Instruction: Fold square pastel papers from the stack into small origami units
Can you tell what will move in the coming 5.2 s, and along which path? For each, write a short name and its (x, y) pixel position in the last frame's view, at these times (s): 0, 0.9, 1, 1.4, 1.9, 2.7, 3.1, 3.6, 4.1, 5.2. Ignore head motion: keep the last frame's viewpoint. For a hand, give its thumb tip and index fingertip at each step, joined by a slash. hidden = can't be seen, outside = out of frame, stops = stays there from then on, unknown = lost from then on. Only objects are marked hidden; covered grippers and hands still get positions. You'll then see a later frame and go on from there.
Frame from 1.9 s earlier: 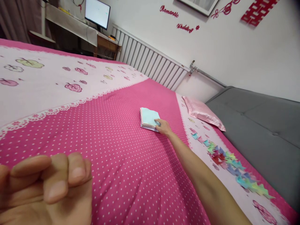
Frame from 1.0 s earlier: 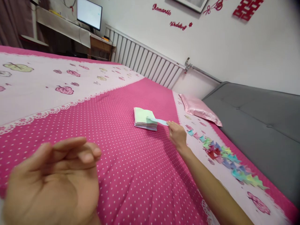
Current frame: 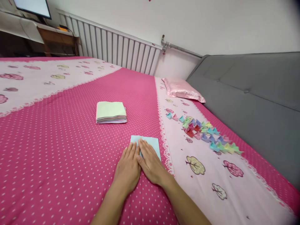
light blue square paper: (145, 148) (146, 152) (146, 153) (148, 153) (147, 153) (147, 153) (146, 152) (147, 152) (147, 153) (155, 143)
left hand: (140, 158)/(140, 145) (144, 162)/(132, 145) (144, 164)/(131, 145) (144, 165)/(132, 147) (147, 167)/(132, 146) (148, 161)/(150, 148) (146, 160)/(146, 144) (149, 160)/(139, 143) (141, 148)/(129, 140) unknown
right hand: (137, 156)/(138, 140) (154, 142)/(164, 134) (153, 141)/(161, 129) (139, 156)/(135, 145) (148, 149)/(153, 138) (145, 160)/(144, 144) (145, 158)/(147, 144) (147, 154)/(151, 142) (163, 141)/(164, 137) (157, 158)/(152, 156)

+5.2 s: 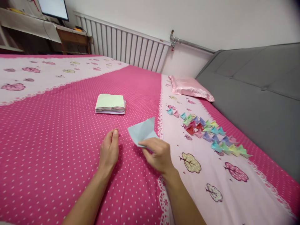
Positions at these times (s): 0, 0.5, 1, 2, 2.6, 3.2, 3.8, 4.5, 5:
light blue square paper: (143, 133) (142, 148) (142, 147) (142, 148) (142, 147) (142, 147) (143, 141) (137, 149) (138, 137)
right hand: (144, 148)/(139, 146) (153, 137)/(149, 126) (132, 148)/(133, 136) (140, 142)/(148, 132) (149, 139)/(158, 132) (151, 142)/(151, 136) (153, 141)/(152, 130) (148, 147)/(146, 137) (147, 150)/(144, 137)

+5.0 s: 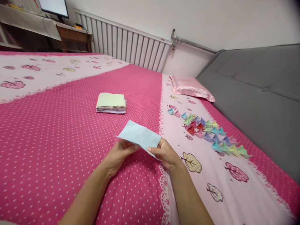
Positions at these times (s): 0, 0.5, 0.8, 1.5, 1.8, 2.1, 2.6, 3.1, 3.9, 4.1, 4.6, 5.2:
light blue square paper: (140, 137) (138, 139) (139, 140) (140, 143) (140, 144) (143, 141) (143, 139) (142, 139) (150, 149) (151, 146) stops
left hand: (139, 145)/(140, 136) (136, 140)/(138, 135) (138, 141)/(139, 137) (131, 135)/(134, 135) (124, 133)/(127, 131) (131, 134)/(137, 136) (143, 145)/(146, 147) (140, 141)/(142, 139) (145, 153)/(146, 149) (143, 150)/(144, 146) (142, 145)/(144, 141) (144, 149)/(143, 142)
right hand: (149, 149)/(146, 136) (154, 136)/(147, 134) (159, 134)/(150, 133) (148, 144)/(148, 137) (147, 146)/(147, 138) (150, 141)/(150, 135) (150, 140)/(151, 134) (149, 141)/(148, 135) (157, 135)/(156, 133) (159, 134)/(158, 131) (158, 134)/(159, 131) (152, 138)/(152, 132)

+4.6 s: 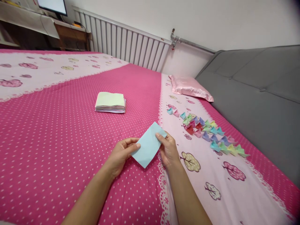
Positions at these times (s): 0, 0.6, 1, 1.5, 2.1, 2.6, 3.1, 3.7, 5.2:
light blue square paper: (149, 145) (148, 145) (152, 142) (151, 138) (150, 137) (141, 153) (140, 143) (146, 141) (147, 135)
left hand: (142, 144)/(143, 141) (143, 148)/(142, 141) (144, 149)/(143, 144) (143, 147)/(142, 143) (144, 148)/(144, 144) (138, 140)/(142, 138) (132, 134)/(136, 136) (139, 142)/(142, 144) (142, 147)/(137, 130)
right hand: (157, 134)/(158, 131) (152, 138)/(151, 131) (155, 135)/(156, 129) (151, 139)/(152, 129) (152, 137)/(152, 129) (143, 153)/(139, 138) (148, 144)/(148, 134) (157, 134)/(159, 127) (147, 140)/(152, 129)

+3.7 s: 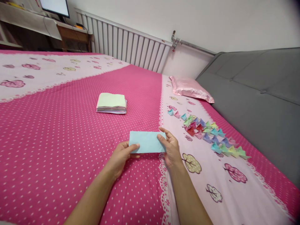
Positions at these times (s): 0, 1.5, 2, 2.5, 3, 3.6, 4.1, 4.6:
light blue square paper: (148, 142) (148, 136) (150, 136) (151, 137) (146, 131) (145, 132) (146, 131) (148, 131)
left hand: (141, 143)/(143, 145) (144, 148)/(138, 131) (141, 146)/(141, 140) (140, 143)/(134, 141) (137, 141)/(134, 130) (139, 145)/(141, 140) (141, 146)/(142, 145) (139, 142)/(137, 142)
right hand: (158, 135)/(160, 128) (149, 141)/(153, 130) (150, 142)/(153, 130) (150, 145)/(150, 133) (144, 148)/(146, 139) (149, 143)/(148, 134) (148, 143)/(147, 139) (148, 142)/(147, 141)

